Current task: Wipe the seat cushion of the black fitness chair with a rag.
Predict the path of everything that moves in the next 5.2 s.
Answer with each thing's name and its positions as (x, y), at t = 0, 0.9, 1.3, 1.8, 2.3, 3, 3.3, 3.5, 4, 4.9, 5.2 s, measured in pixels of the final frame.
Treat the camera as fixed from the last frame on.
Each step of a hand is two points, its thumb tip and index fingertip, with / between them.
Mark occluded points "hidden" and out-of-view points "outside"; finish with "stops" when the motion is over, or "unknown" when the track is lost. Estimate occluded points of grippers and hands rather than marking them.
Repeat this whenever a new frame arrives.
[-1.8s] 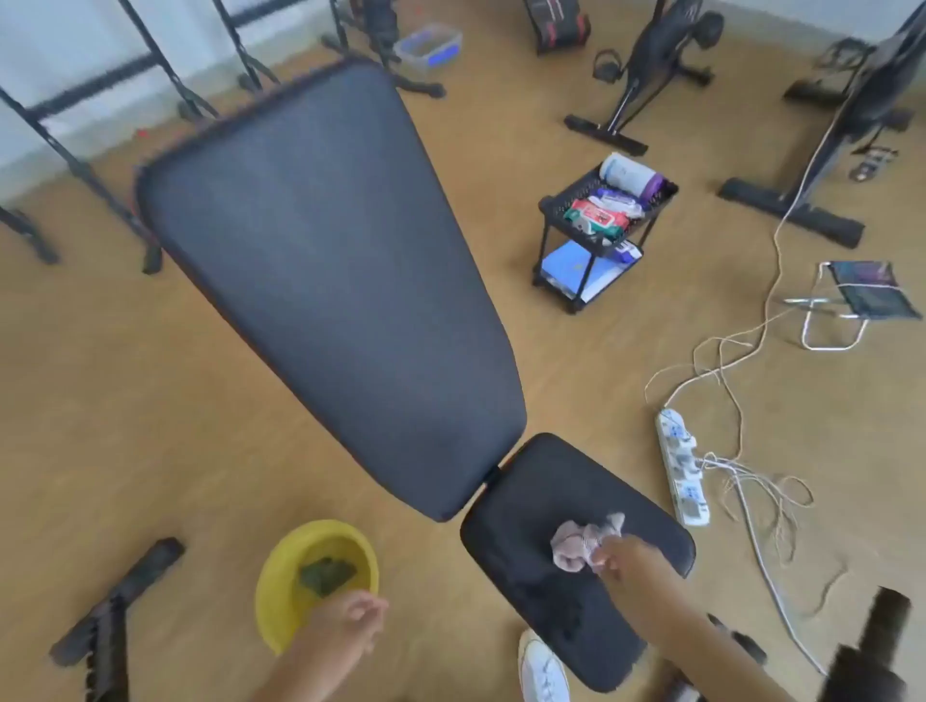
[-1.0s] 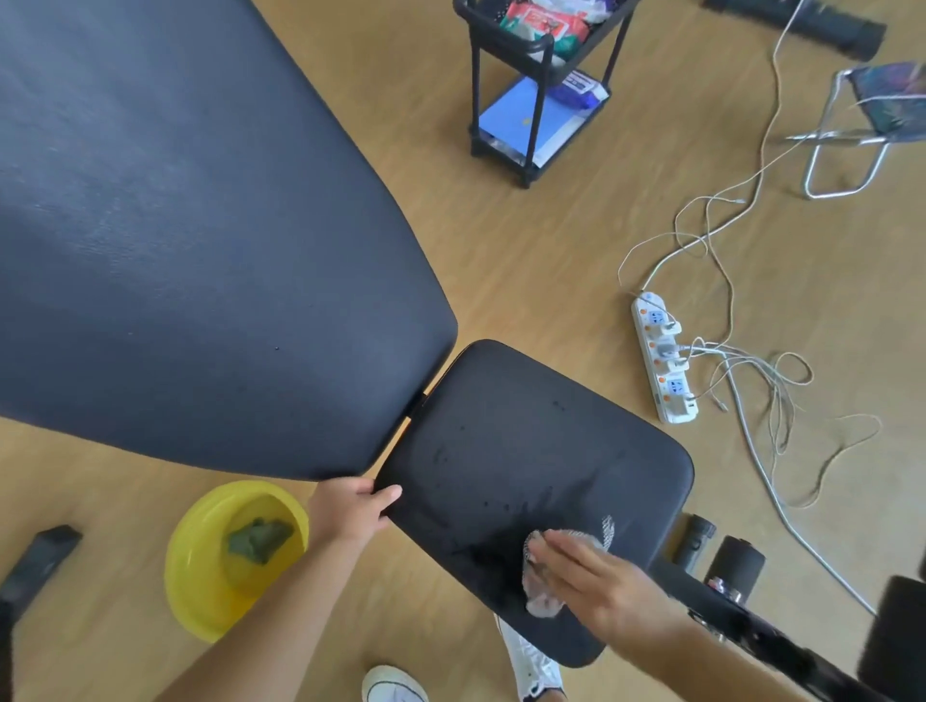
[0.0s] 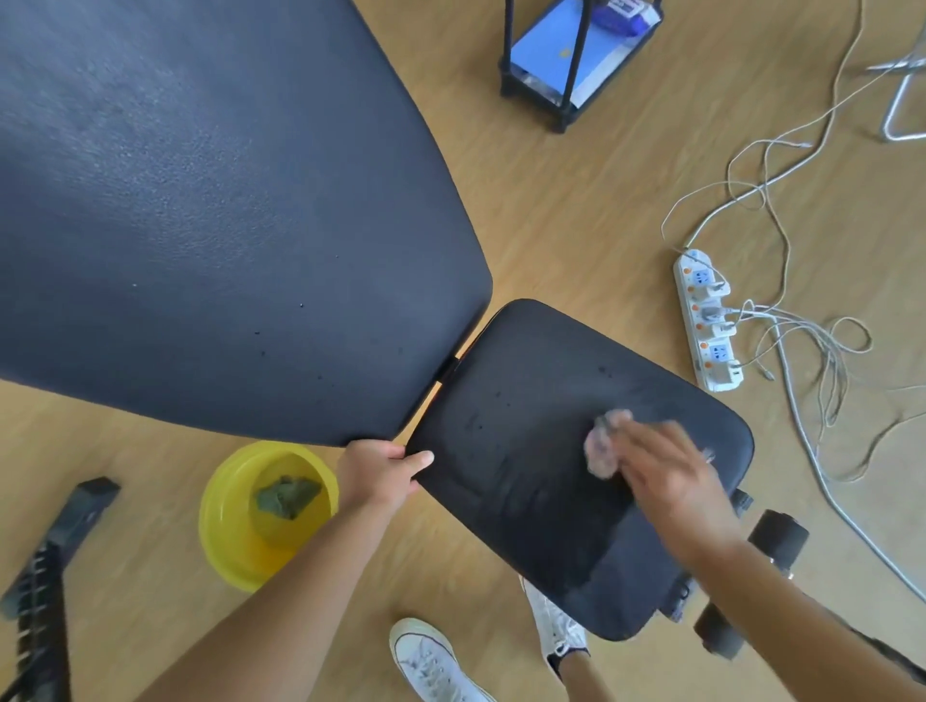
pink-grey rag: (606, 446) (517, 473) (441, 485) (432, 468) (596, 479) (639, 517) (720, 422) (610, 599) (471, 326) (675, 366) (714, 391)
left hand: (431, 454)/(404, 450) (424, 459)/(423, 466) (414, 470)/(423, 474) (420, 468)/(426, 468) (431, 448)/(401, 480) (431, 447)/(413, 468) (429, 444)/(413, 464) (430, 448)/(413, 471) (433, 450)/(406, 478) (431, 454)/(400, 475) (430, 450)/(405, 483)
right hand: (622, 444)/(607, 445) (522, 477)/(517, 495) (468, 493)/(448, 492) (468, 453)/(454, 460) (631, 474)/(616, 476) (657, 526)/(640, 542) (749, 439)/(744, 431) (638, 581)/(625, 598) (519, 350)/(494, 346) (698, 377)/(705, 393) (733, 392)/(732, 415)

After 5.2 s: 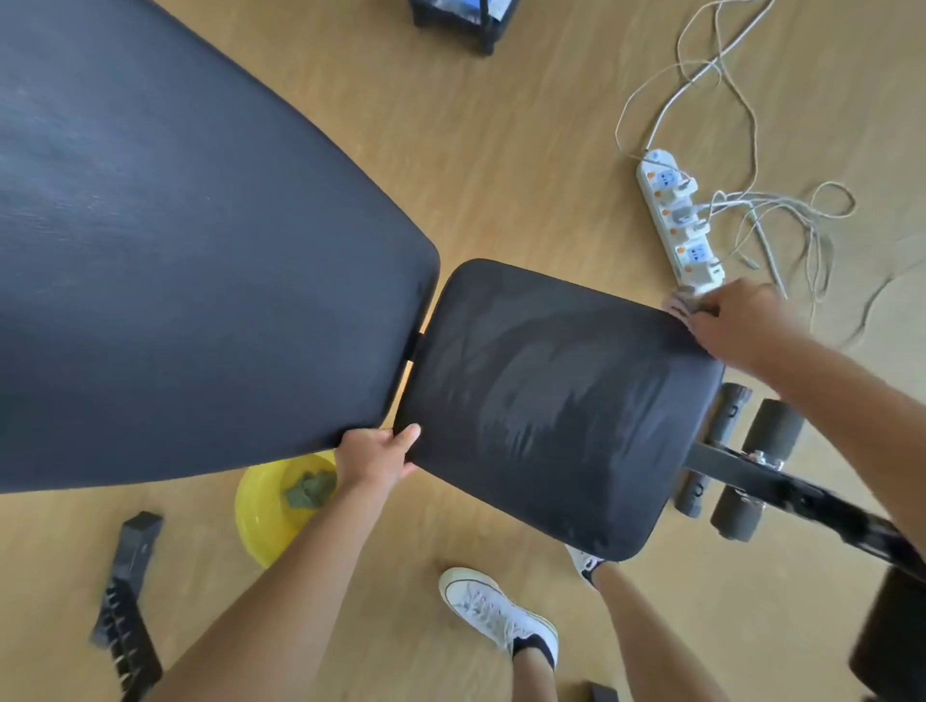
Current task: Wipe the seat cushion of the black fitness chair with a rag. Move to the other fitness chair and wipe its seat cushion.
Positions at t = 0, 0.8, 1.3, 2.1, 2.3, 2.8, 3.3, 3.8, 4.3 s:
pink-grey rag: (681, 307) (638, 530) (507, 498) (423, 458) (446, 471) (472, 567) outside outside outside
left hand: (418, 429)/(401, 465) (416, 427)/(399, 447) (419, 425)/(408, 458) (419, 420)/(414, 445) (419, 421)/(414, 450) (315, 605)/(319, 597) outside outside outside
right hand: (699, 304)/(703, 326) (644, 539)/(641, 573) (512, 494)/(488, 501) (426, 455)/(413, 477) (448, 458)/(439, 485) (453, 554)/(473, 571) outside outside outside

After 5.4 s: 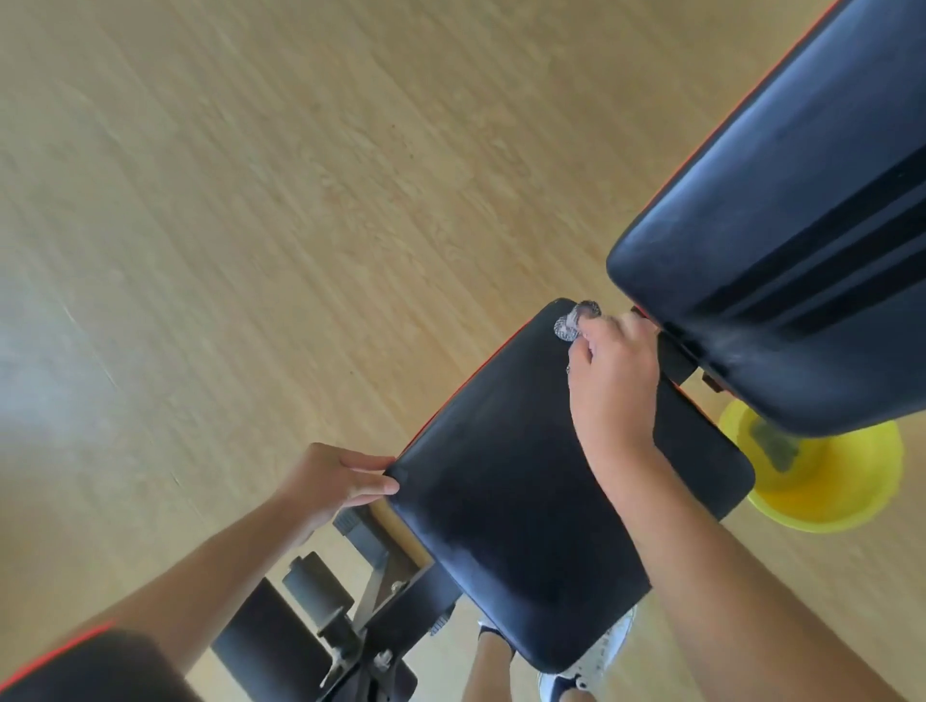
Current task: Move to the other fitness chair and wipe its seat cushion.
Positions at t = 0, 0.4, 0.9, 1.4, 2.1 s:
pink-grey rag: (576, 321) (509, 342) (672, 420) (707, 462) hidden
left hand: (395, 490)/(397, 464) (370, 487)/(394, 474) (399, 487)/(402, 489) (399, 485)/(404, 477) (397, 487)/(398, 475)
right hand: (590, 345)/(577, 330) (526, 352)/(510, 349) (688, 435)/(678, 416) (737, 479)/(728, 458) (421, 411)/(421, 424)

